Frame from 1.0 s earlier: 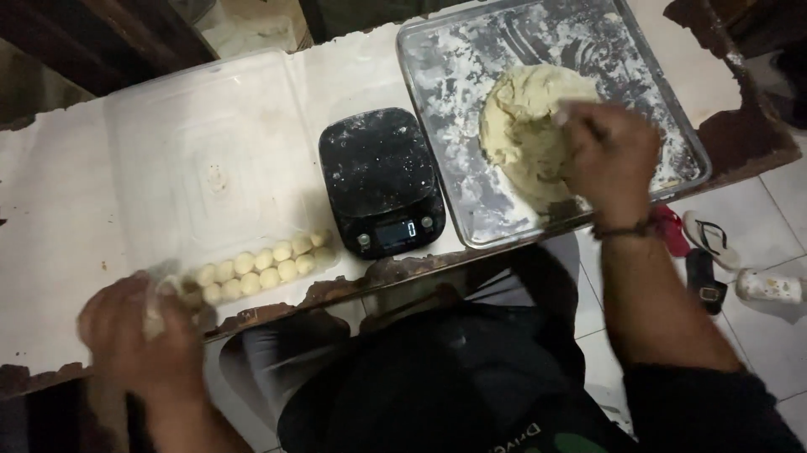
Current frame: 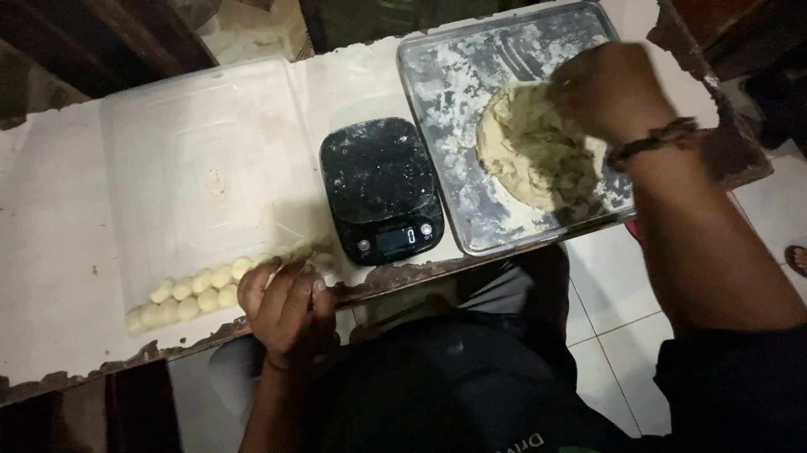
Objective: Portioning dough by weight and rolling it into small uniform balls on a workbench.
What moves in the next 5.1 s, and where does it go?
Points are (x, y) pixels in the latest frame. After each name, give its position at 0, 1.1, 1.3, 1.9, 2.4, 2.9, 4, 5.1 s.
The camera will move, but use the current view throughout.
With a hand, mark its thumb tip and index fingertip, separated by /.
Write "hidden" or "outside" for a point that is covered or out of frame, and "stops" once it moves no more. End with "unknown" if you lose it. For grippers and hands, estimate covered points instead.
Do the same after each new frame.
small piece of pale dough: hidden hidden hidden hidden (474, 97) (368, 180) (369, 182) (379, 188)
left hand: (313, 281)/(314, 275) (312, 281)/(311, 270) (312, 279)/(312, 270) (312, 279)/(312, 271) (310, 277)/(312, 274) (314, 275)/(308, 273) (331, 272)/(312, 263) (306, 276)/(310, 269)
right hand: (557, 94)/(556, 97) (561, 118)/(558, 110) (558, 102)/(556, 97) (555, 125)/(549, 105) (476, 108)/(464, 89) (383, 181)/(381, 172) (469, 164)/(463, 161) (388, 191)/(379, 191)

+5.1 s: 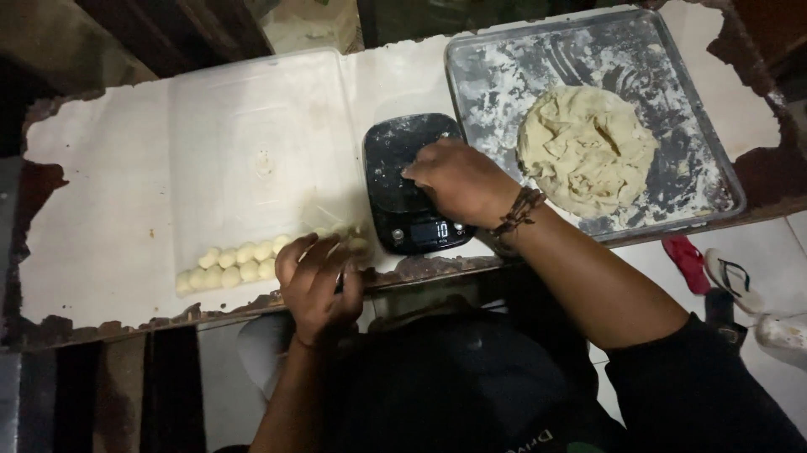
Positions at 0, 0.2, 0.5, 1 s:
left hand: (346, 254)/(351, 249) (356, 255)/(356, 242) (370, 251)/(374, 207) (429, 276)/(418, 215)
right hand: (427, 184)/(419, 184) (417, 191)/(413, 174) (383, 269)/(379, 258) (436, 249)/(401, 232)

